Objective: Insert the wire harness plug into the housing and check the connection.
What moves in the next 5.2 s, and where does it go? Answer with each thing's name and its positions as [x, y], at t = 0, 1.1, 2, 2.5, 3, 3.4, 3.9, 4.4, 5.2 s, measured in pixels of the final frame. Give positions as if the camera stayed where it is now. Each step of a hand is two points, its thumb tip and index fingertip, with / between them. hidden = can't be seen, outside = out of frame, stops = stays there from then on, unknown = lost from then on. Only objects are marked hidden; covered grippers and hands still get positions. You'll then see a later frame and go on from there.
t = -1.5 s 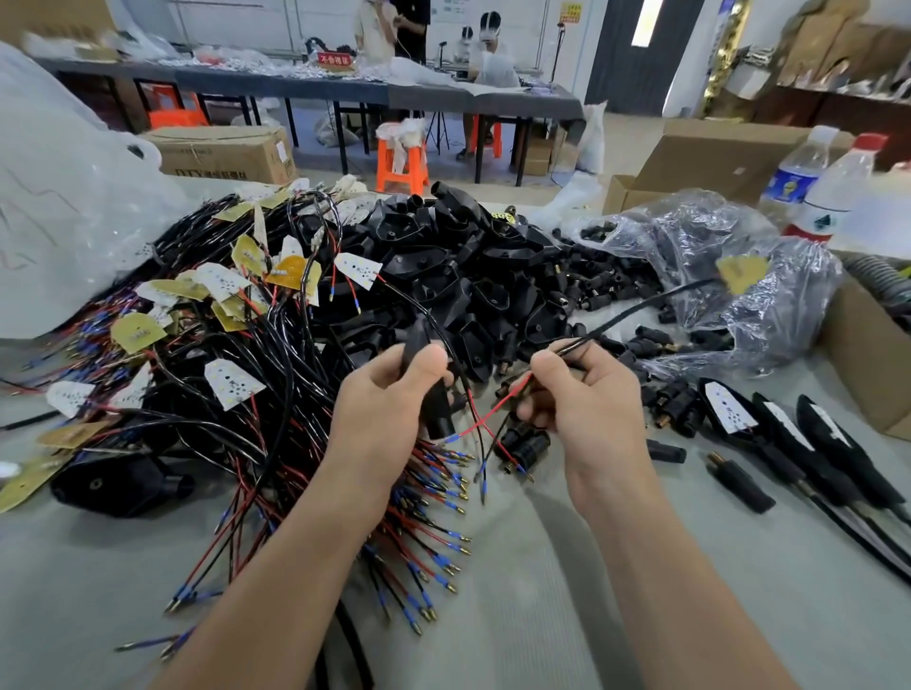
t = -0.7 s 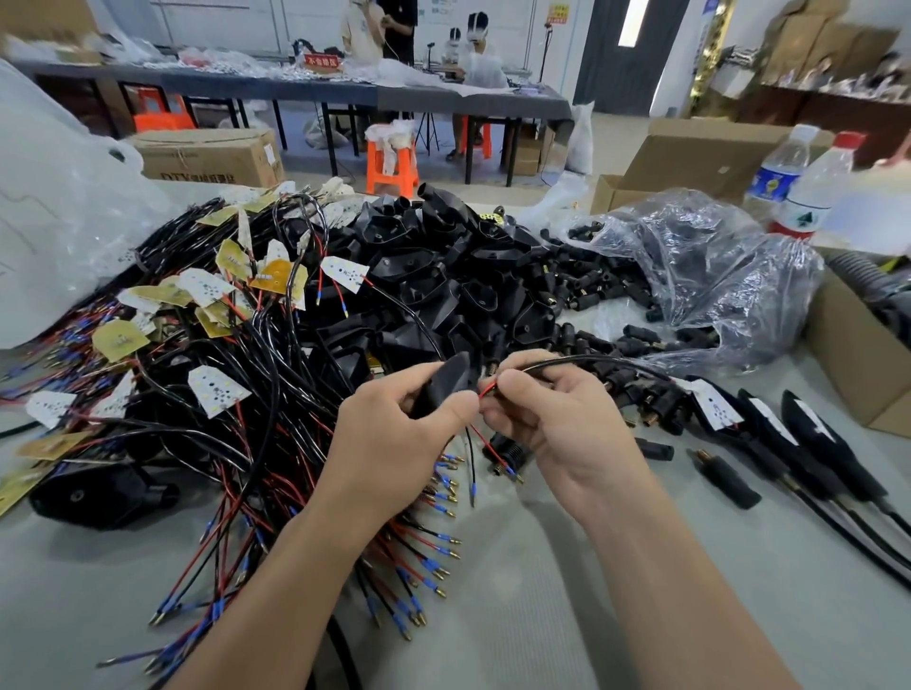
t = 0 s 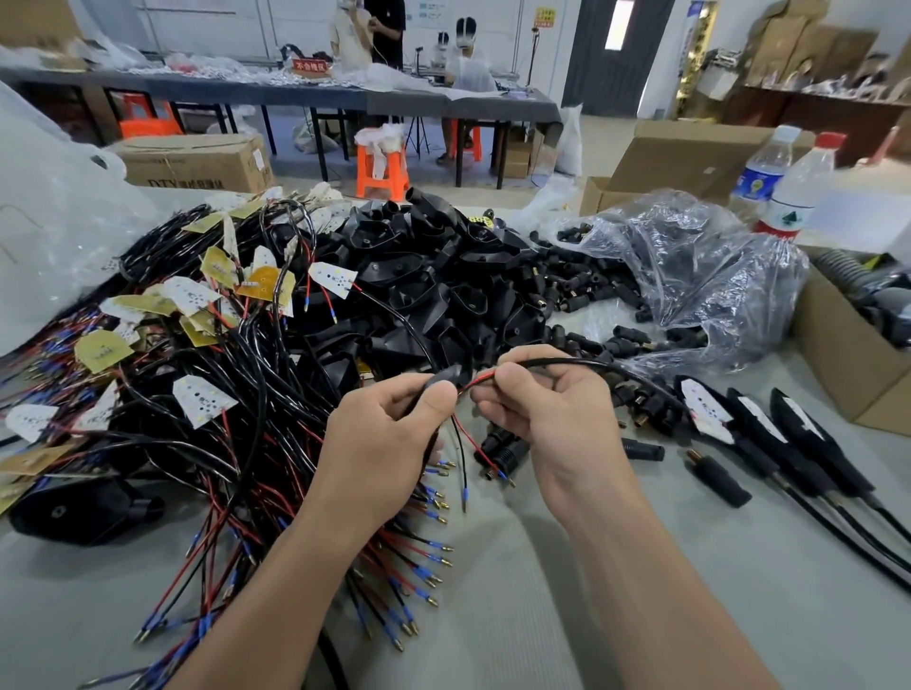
black plastic mirror housing: [438, 387] [438, 377] [503, 404] [513, 380] [559, 384] [528, 423] [459, 377] [426, 365] [424, 382]
wire harness with LED board: [576, 361] [562, 364] [601, 371] [552, 367] [583, 368] [544, 370] [477, 329] [376, 385] [380, 357]
left hand: [451, 380]/[463, 376] [433, 370]/[441, 372] [459, 427]/[464, 407] [379, 368]/[378, 353] [450, 423]/[435, 400] [503, 434]/[521, 426] [480, 417]/[473, 370] [462, 421]/[461, 380] [417, 363]/[447, 374]
right hand: [500, 371]/[498, 367] [487, 380]/[488, 372] [512, 374]/[518, 366] [543, 382]/[547, 379] [577, 371]/[575, 367] [537, 393]/[527, 398] [501, 365]/[500, 357] [464, 409]/[453, 402] [482, 406]/[479, 436]

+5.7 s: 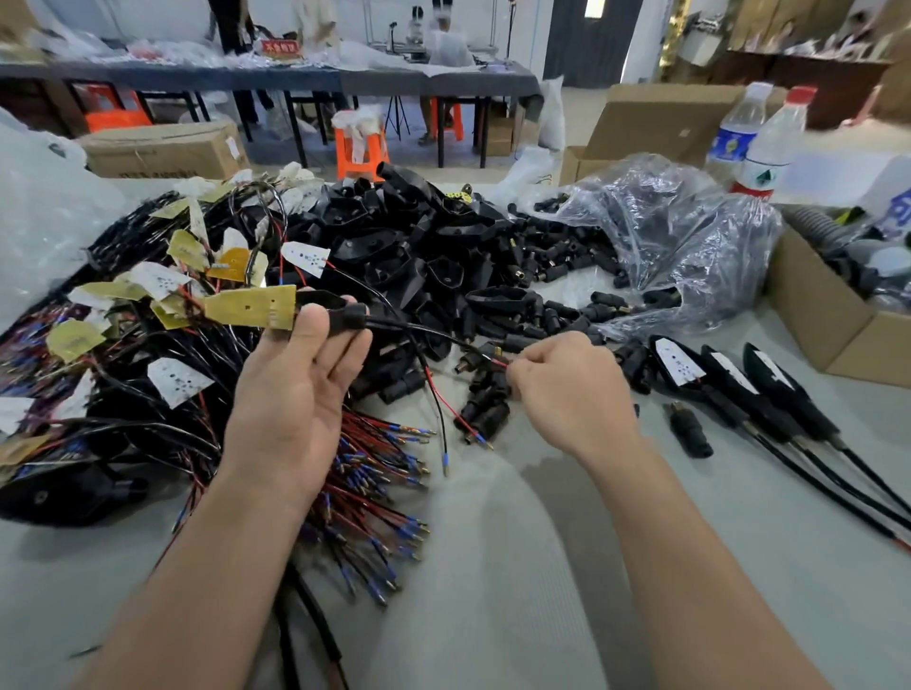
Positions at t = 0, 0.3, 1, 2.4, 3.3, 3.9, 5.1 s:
black plastic mirror housing: [322, 310] [379, 327] [345, 312] [352, 337] [494, 471] [573, 564] [573, 564]
wire harness with LED board: [427, 331] [460, 358] [463, 367] [473, 352] [458, 360] [418, 475] [423, 551]
left hand: [315, 307]/[329, 299] [384, 333]/[393, 317] [387, 333]/[399, 318] [360, 326]/[396, 324] [489, 404]/[467, 448] [361, 344]/[377, 331] [440, 386]/[454, 382]
right hand: [519, 373]/[530, 395] [488, 374]/[468, 334] [445, 367]/[436, 379] [470, 349]/[454, 359] [478, 390]/[481, 349] [480, 517]/[452, 501] [500, 346]/[513, 320]

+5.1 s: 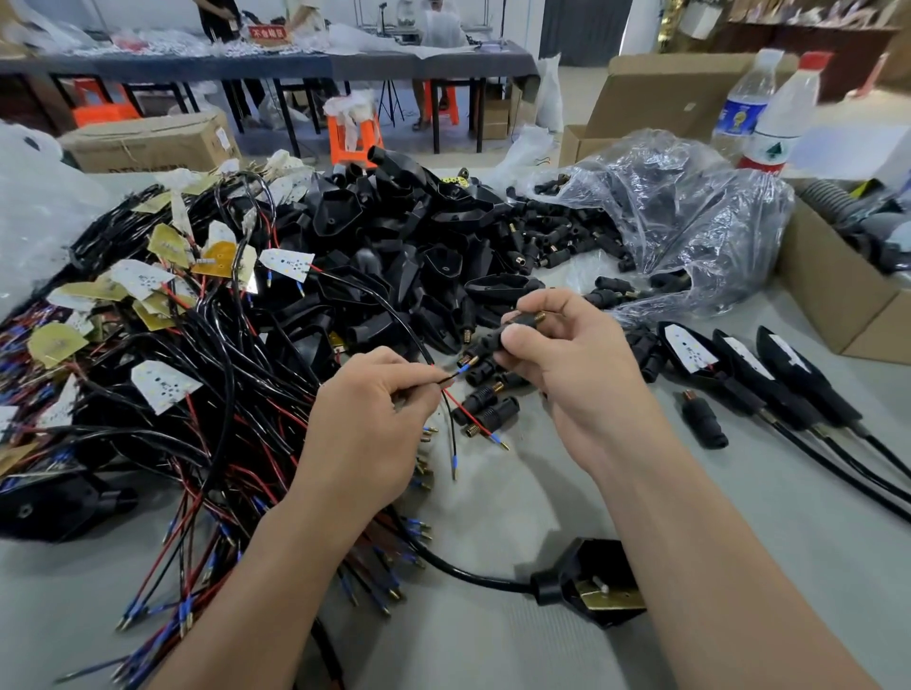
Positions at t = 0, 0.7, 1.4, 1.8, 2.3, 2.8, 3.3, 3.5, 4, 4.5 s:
wire harness with LED board: [427, 555] [420, 563] [433, 527] [436, 520] [433, 528] [445, 525] [456, 505] stops
black threaded connector stem: [501, 337] [464, 362] [463, 363] [470, 357] [476, 357] [480, 354] [495, 363] [492, 352] [494, 347] [487, 345]
left hand: [440, 381]/[455, 377] [441, 383]/[442, 357] [449, 388]/[445, 382] [427, 366]/[443, 367] [458, 376]/[454, 362] [445, 377]/[457, 345] [381, 322]/[401, 310] [430, 357]/[432, 386] [455, 389]/[456, 395] [434, 368]/[442, 372]
right hand: [503, 338]/[515, 310] [463, 365]/[466, 352] [459, 364]/[468, 349] [469, 354]/[481, 341] [502, 310]/[466, 335] [501, 304]/[471, 322] [516, 320]/[493, 342] [522, 307]/[505, 329] [519, 295]/[492, 322] [507, 303]/[480, 321]

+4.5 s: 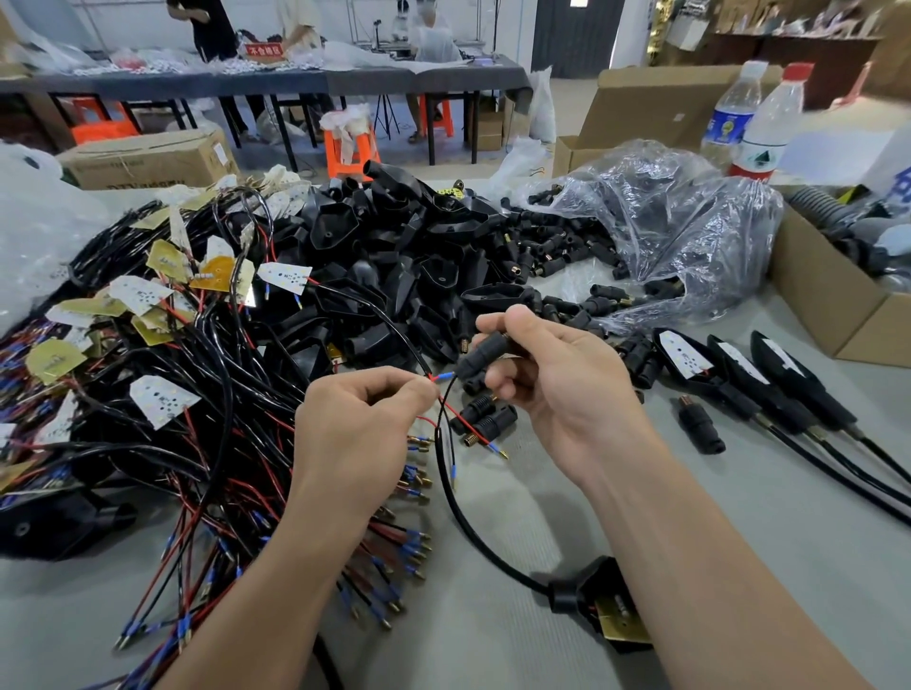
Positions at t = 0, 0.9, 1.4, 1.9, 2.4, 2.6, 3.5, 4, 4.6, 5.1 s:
black plastic mirror housing: [598, 600] [598, 600] [598, 600] [598, 600] [598, 600] [598, 600] [505, 619] [450, 502] [438, 388] [436, 388]
wire harness with LED board: [455, 512] [450, 511] [455, 523] [445, 514] [444, 519] [446, 520] [567, 391] [536, 350] [585, 330] [579, 333]
black threaded connector stem: [484, 354] [474, 373] [474, 371] [470, 359] [470, 360] [458, 366] [528, 451] [499, 399] [506, 364] [499, 367]
left hand: [431, 377]/[440, 382] [441, 391]/[444, 385] [448, 393]/[438, 373] [413, 354]/[441, 374] [445, 389]/[450, 408] [447, 393]/[445, 387] [533, 452]/[529, 498] [479, 408]/[510, 445] [432, 379]/[438, 373] [434, 386]/[436, 373]
right hand: [503, 312]/[476, 331] [493, 341]/[465, 353] [491, 338]/[483, 343] [487, 328]/[478, 343] [474, 352]/[480, 334] [461, 360]/[465, 343] [639, 298]/[634, 298] [534, 315]/[508, 348] [520, 328]/[519, 344] [510, 333]/[517, 346]

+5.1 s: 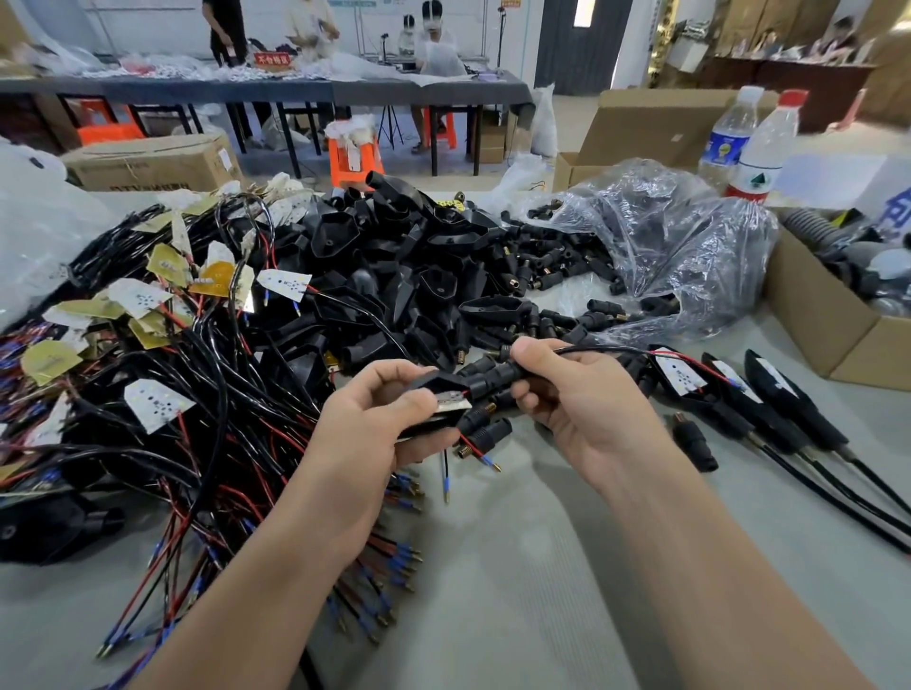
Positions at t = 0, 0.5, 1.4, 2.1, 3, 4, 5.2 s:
black threaded connector stem: [495, 380] [505, 373] [505, 370] [499, 369] [499, 371] [491, 372] [491, 360]
left hand: [429, 398]/[432, 385] [445, 411]/[456, 382] [438, 400]/[444, 380] [432, 394]/[441, 376] [429, 399]/[444, 388] [423, 398]/[441, 408] [431, 384]/[446, 371]
right hand: [507, 346]/[514, 360] [516, 342]/[530, 351] [519, 381]/[523, 346] [514, 363]/[513, 344] [503, 376]/[505, 350] [504, 371]/[505, 353] [480, 370]/[484, 348]

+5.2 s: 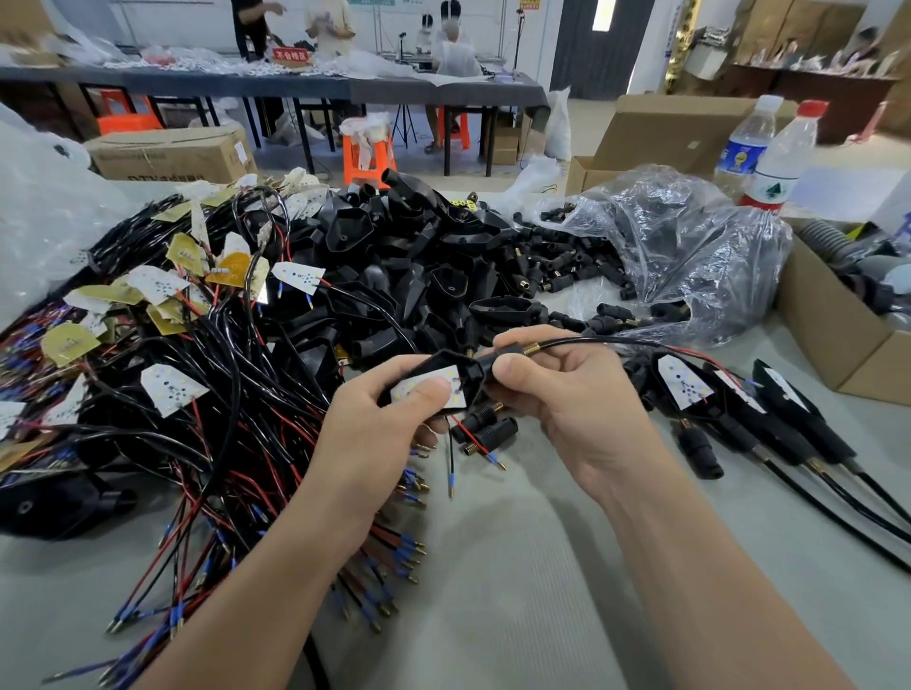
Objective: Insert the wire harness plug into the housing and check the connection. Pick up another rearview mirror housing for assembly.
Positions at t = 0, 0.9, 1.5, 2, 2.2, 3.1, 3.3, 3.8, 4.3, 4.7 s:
black plastic mirror housing: [431, 384] [451, 398] [400, 369] [436, 368] [612, 370] [701, 394] stops
wire harness with LED board: [574, 340] [541, 314] [538, 362] [591, 369] [744, 400] [834, 520] stops
black threaded connector stem: [501, 357] [500, 346] [472, 358] [510, 367] [682, 392] [758, 453] stops
wire harness with LED board: [394, 324] [394, 324] [394, 324] [394, 324] [394, 324] [394, 324] [394, 324] [412, 346] [465, 372] [472, 383]
black plastic mirror housing: hidden hidden hidden hidden hidden [379, 400] [379, 400] [386, 402] [404, 394] [404, 385]
left hand: [440, 379]/[456, 367] [443, 409]/[451, 381] [393, 365]/[411, 349] [444, 373]/[440, 341] [548, 384]/[540, 344] [362, 401]/[361, 379] [367, 408]/[389, 382] [375, 408]/[395, 386] [398, 404]/[379, 351] [374, 399]/[339, 317]
right hand: [489, 367]/[495, 345] [499, 344]/[543, 368] [471, 371]/[458, 340] [500, 374]/[512, 355] [663, 398]/[685, 386] [449, 422]/[459, 421] [421, 433]/[409, 393] [454, 392]/[445, 375] [505, 414]/[491, 404] [529, 438]/[509, 420]

